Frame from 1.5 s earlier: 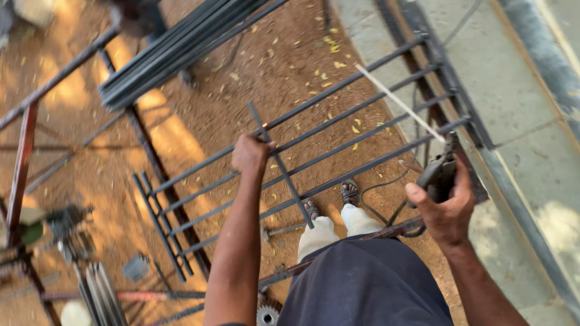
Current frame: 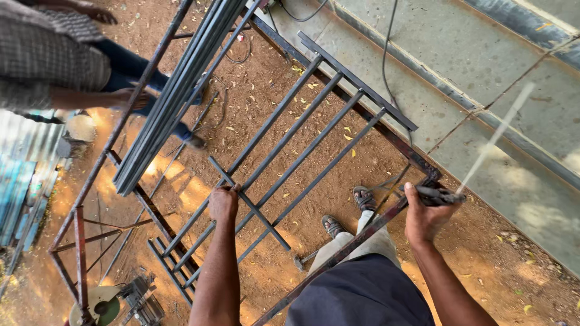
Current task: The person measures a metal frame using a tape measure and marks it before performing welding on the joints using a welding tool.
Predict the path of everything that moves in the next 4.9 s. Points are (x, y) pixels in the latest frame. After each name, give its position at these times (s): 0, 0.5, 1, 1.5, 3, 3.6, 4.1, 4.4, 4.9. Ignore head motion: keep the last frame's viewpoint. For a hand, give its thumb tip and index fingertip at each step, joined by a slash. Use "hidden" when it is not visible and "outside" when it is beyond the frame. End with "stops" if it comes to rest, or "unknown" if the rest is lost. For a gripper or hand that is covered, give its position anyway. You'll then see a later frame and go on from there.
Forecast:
black welding electrode holder with rod: (437, 196) (434, 194) (431, 193) (433, 190) (405, 199) (437, 148) (456, 162) (463, 186) (325, 221)
small white chalk piece: hidden hidden hidden hidden (268, 271) (267, 282) (238, 255) (233, 241) (236, 240)
left hand: (239, 186)/(232, 189) (237, 187)/(232, 189) (238, 184)/(234, 186) (239, 194)/(234, 194) (263, 263)/(274, 259) (267, 272)/(275, 270) (244, 248)/(238, 244) (236, 237)/(230, 234) (234, 241)/(234, 240)
right hand: (410, 185)/(446, 188) (409, 187)/(438, 186) (410, 185)/(434, 186) (414, 181)/(441, 180) (352, 213)/(366, 192) (412, 153)/(455, 160) (444, 147)/(457, 151) (446, 177)/(478, 161) (320, 246)/(329, 192)

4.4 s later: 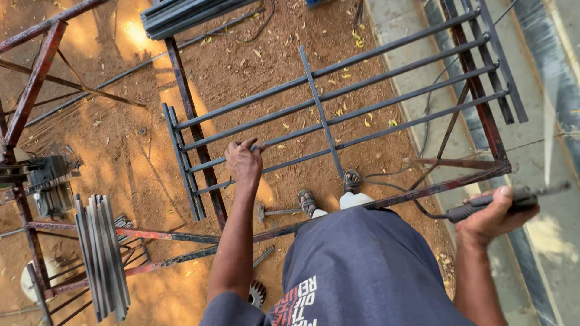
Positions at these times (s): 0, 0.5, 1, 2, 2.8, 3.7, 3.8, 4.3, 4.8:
black welding electrode holder with rod: (498, 202) (408, 170) (400, 166) (392, 173) (401, 168) (388, 169) stops
small white chalk piece: (255, 148) (252, 150) (252, 153) (250, 153) (248, 155) stops
left hand: (262, 146)/(255, 140) (251, 150)/(249, 148) (252, 151)/(248, 150) (247, 152)/(245, 151) (247, 153)/(243, 152) (247, 155)/(243, 155) stops
right hand: (502, 189)/(523, 190) (383, 189)/(416, 150) (375, 185)/(401, 145) (373, 193)/(396, 150) (379, 189)/(405, 144) (366, 190)/(391, 146) (366, 190)/(390, 146) (367, 191)/(392, 148) (366, 195)/(391, 151)

